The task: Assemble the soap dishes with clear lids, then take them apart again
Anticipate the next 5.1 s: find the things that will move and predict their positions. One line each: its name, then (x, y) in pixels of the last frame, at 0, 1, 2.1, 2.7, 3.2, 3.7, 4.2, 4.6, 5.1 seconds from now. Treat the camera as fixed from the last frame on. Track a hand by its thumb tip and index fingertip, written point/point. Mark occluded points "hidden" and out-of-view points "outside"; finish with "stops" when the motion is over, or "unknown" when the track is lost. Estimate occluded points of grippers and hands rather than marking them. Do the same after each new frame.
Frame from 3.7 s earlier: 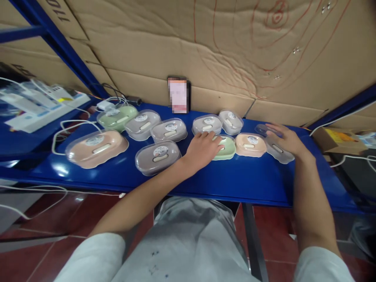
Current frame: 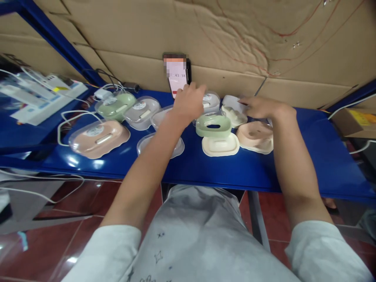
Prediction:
grey slotted soap tray: (209, 103) (214, 93) (217, 95) (221, 99) stops
grey slotted soap tray: (161, 118) (161, 118) (161, 118) (161, 120) (189, 140) (195, 150) (211, 124) (247, 106) (247, 106)
grey slotted soap tray: (160, 146) (160, 146) (160, 146) (158, 149) (146, 145) (146, 145) (146, 145) (146, 145) (152, 143)
cream soap dish base: hidden hidden hidden hidden (203, 148) (200, 155) (199, 151) (201, 153) (192, 158)
cream soap dish base: hidden (219, 102) (230, 112) (235, 113) stops
clear lid with sticker: (157, 143) (157, 143) (157, 143) (156, 144) (146, 140) (146, 140) (146, 140) (146, 140) (153, 137)
clear lid with sticker: (161, 115) (161, 115) (161, 115) (159, 117) (165, 137) hidden hidden hidden hidden
clear lid with sticker: (207, 99) hidden hidden (195, 98) stops
left hand: (204, 104)/(206, 92) (214, 82)/(213, 92) (212, 99)/(216, 86) (161, 162)/(163, 146) (196, 167)/(166, 129) (196, 165)/(184, 139) (192, 163)/(187, 141) (194, 170)/(194, 150) (152, 144)/(148, 132)
right hand: (244, 112)/(237, 103) (222, 106)/(220, 99) (222, 104)/(223, 105) (176, 131)/(160, 110) (204, 159)/(197, 126) (209, 155)/(202, 131) (218, 143)/(209, 131) (221, 143)/(211, 126) (186, 169)/(175, 156)

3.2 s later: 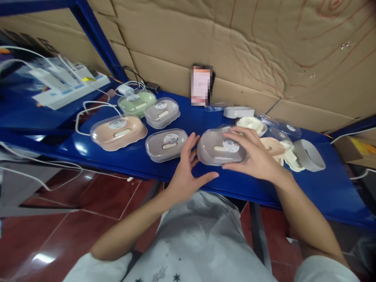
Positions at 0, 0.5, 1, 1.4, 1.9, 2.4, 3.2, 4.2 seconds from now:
grey slotted soap tray: (221, 148) (216, 157) (233, 135) (264, 122) stops
grey slotted soap tray: (167, 146) (167, 146) (167, 146) (167, 146) (175, 145) (176, 145) (218, 119) hidden
grey slotted soap tray: (162, 114) (162, 114) (162, 114) (162, 114) (162, 114) (162, 114) (162, 114) (157, 106)
cream soap dish base: (221, 155) (216, 162) (214, 158) (215, 160) (205, 163) (208, 171) (198, 158) (193, 157)
clear lid with sticker: (162, 109) (162, 109) (162, 109) (162, 109) (162, 109) (162, 109) (162, 109) (159, 102)
clear lid with sticker: (167, 141) (167, 141) (167, 141) (167, 141) (174, 139) (184, 122) stops
left hand: (216, 173)/(194, 134) (213, 172)/(204, 145) (207, 168)/(208, 147) (208, 175)/(211, 156) (173, 145)/(170, 133) (177, 152)/(171, 130) (201, 171)/(200, 167) (185, 164)/(168, 141)
right hand: (224, 166)/(222, 134) (227, 163)/(224, 140) (237, 153)/(230, 141) (238, 153)/(232, 136) (201, 173)/(192, 159) (181, 156)/(177, 147) (206, 136)/(195, 129) (166, 125)/(152, 88)

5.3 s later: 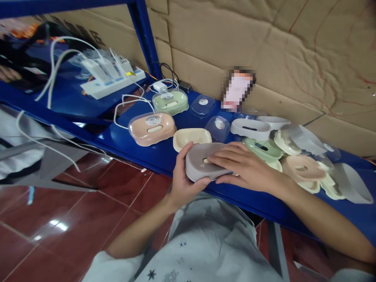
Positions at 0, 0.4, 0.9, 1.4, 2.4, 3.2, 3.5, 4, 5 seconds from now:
green slotted soap tray: (170, 103) (170, 103) (170, 103) (170, 103) (170, 103) (173, 108) (175, 108) (206, 117) (200, 110)
pink slotted soap tray: (153, 128) (153, 128) (154, 127) (153, 133) (153, 139) (156, 137) (157, 137) (160, 132) (160, 133)
grey slotted soap tray: (207, 161) (213, 126) (224, 115) stops
cream soap dish base: (207, 168) (207, 159) (196, 138) (201, 139) stops
clear lid with sticker: (169, 98) (169, 98) (169, 98) (169, 98) (166, 100) (178, 100) stops
left hand: (209, 181)/(191, 143) (216, 176)/(197, 145) (182, 139)/(176, 122) (162, 148)/(135, 117) (149, 146)/(142, 137) (157, 146)/(149, 137) (157, 146)/(149, 136) (164, 146)/(144, 121) (223, 180)/(226, 178)
right hand: (218, 185)/(205, 163) (223, 136)/(217, 132) (202, 150)/(193, 138) (165, 141)/(148, 127) (169, 111)/(154, 100) (175, 117)/(172, 113) (177, 114)/(174, 112) (209, 127)/(200, 124) (271, 181)/(274, 162)

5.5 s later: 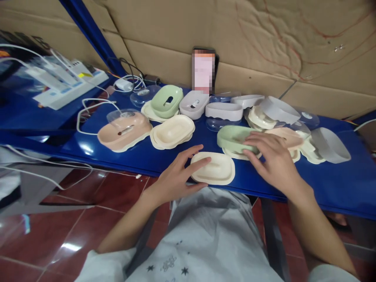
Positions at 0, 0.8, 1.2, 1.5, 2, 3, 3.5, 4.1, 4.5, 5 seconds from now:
green slotted soap tray: (236, 139) (216, 167) (215, 168) (214, 169) (214, 168) (213, 165) (208, 159) (210, 154) (211, 151) (216, 146)
cream soap dish base: (174, 130) (174, 130) (174, 130) (174, 130) (174, 130) (174, 130) (174, 130) (207, 157) (168, 170) (177, 156)
clear lid with sticker: (219, 124) (219, 124) (219, 124) (212, 126) (211, 127) (209, 165) (205, 159) (206, 153) (207, 149) (212, 144)
left hand: (205, 182)/(210, 159) (204, 181)/(214, 168) (206, 183)/(212, 169) (205, 185)/(207, 172) (205, 183)/(208, 170) (206, 181)/(208, 150) (171, 146)/(169, 137) (182, 176)/(184, 172) (157, 189)/(159, 189) (166, 176)/(173, 168)
right hand: (244, 152)/(241, 146) (270, 165)/(265, 149) (256, 155)/(244, 143) (221, 138)/(210, 129) (215, 135)/(208, 121) (215, 180)/(206, 167) (219, 172)/(207, 161) (221, 178)/(225, 165) (219, 175)/(213, 158) (220, 173)/(217, 152)

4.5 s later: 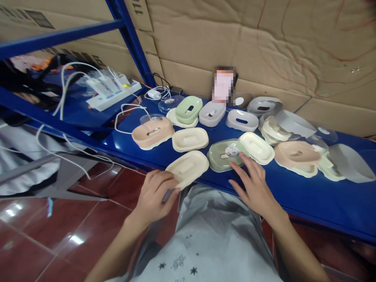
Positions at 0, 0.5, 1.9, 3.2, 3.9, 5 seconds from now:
green slotted soap tray: (227, 156) (232, 152) (234, 159) (231, 153) stops
cream soap dish base: (187, 169) (194, 158) (194, 165) (194, 167) (197, 167) (190, 166)
clear lid with sticker: (153, 121) (153, 121) (165, 126) (196, 138) (192, 138) (201, 120)
clear lid with sticker: (229, 152) (234, 148) (237, 158) (240, 151) stops
left hand: (177, 185)/(179, 185) (184, 175)/(191, 168) (167, 131)/(166, 131) (191, 183)/(194, 178) (194, 181)/(197, 177) (188, 178)/(189, 176)
right hand: (232, 180)/(228, 163) (233, 178)/(233, 158) (237, 177)/(233, 161) (210, 151)/(201, 138) (198, 152)/(186, 133) (200, 137)/(193, 120)

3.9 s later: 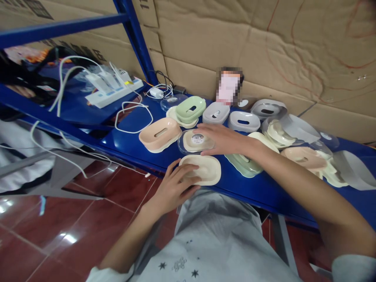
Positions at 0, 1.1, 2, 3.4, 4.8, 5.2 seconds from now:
green slotted soap tray: (244, 162) (244, 162) (244, 162) (244, 162) (244, 154) (240, 145)
pink slotted soap tray: (304, 159) (304, 159) (304, 159) (304, 159) (304, 159) (312, 172)
cream soap dish base: (198, 141) (198, 141) (198, 141) (205, 147) (201, 152) (201, 152)
cream soap dish base: (200, 170) (194, 169) (194, 168) (177, 160) (198, 137) (198, 137)
clear lid with sticker: (196, 140) (206, 122) (211, 115) (213, 111) stops
clear lid with sticker: (245, 159) (245, 159) (245, 159) (245, 159) (245, 151) (242, 142)
left hand: (197, 184)/(201, 181) (191, 182)/(192, 180) (189, 181)/(193, 180) (172, 176)/(170, 173) (235, 177)/(243, 167) (238, 170)/(245, 157)
right hand: (202, 155)/(190, 135) (204, 139)/(197, 122) (207, 124)/(200, 106) (216, 167)/(205, 159) (293, 182)/(295, 165) (293, 184)/(296, 171)

